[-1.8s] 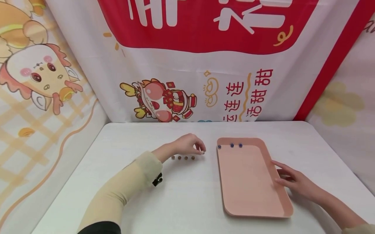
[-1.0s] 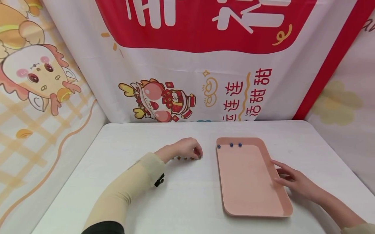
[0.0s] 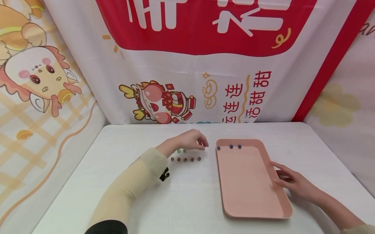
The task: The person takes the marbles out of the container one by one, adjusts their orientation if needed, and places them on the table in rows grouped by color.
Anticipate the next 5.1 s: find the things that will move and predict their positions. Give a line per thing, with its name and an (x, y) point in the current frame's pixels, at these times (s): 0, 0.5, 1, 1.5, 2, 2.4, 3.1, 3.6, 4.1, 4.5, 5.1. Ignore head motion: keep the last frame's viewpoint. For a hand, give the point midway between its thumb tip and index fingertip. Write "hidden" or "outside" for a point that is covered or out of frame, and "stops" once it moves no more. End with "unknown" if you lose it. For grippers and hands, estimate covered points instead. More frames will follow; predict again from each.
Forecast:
light blue marble: (219, 148) (219, 148) hidden hidden hidden hidden hidden hidden (186, 155) (169, 158) (157, 163)
left hand: (203, 148) (217, 149) (223, 146) (222, 149) (221, 150) (221, 150) (214, 141) (199, 146) (185, 156) (168, 158) (154, 163)

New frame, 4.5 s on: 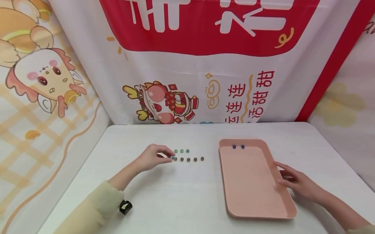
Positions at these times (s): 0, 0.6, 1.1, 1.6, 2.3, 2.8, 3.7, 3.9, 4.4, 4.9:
light blue marble: (173, 157) (160, 163) (160, 167) stops
left hand: (171, 158) (158, 163) (158, 167) (157, 164) (194, 152) (220, 148) (234, 144) (234, 146) (233, 147) (231, 149)

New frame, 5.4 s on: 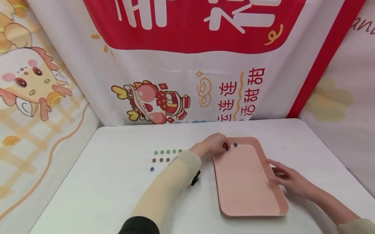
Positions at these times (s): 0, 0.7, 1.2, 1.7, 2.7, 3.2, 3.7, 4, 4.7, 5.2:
dark blue marble: (227, 148) (226, 151) (214, 150) (194, 153) (167, 158) (159, 165) (159, 169) stops
left hand: (224, 149) (224, 152) (212, 151) (192, 154) (165, 159) (157, 165) (157, 170) (157, 170) (158, 159) (184, 149)

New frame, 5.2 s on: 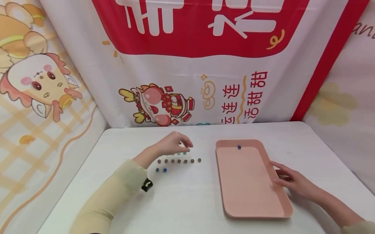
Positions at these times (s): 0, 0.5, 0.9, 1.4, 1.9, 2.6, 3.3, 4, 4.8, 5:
dark blue marble: (239, 148) (239, 148) (239, 148) (239, 148) (239, 146) (238, 151) (240, 152) (232, 154) (209, 158) (200, 158)
left hand: (188, 149) (212, 145) (223, 143) (234, 144) (238, 148) (235, 150) (238, 153) (231, 154) (207, 159) (199, 159)

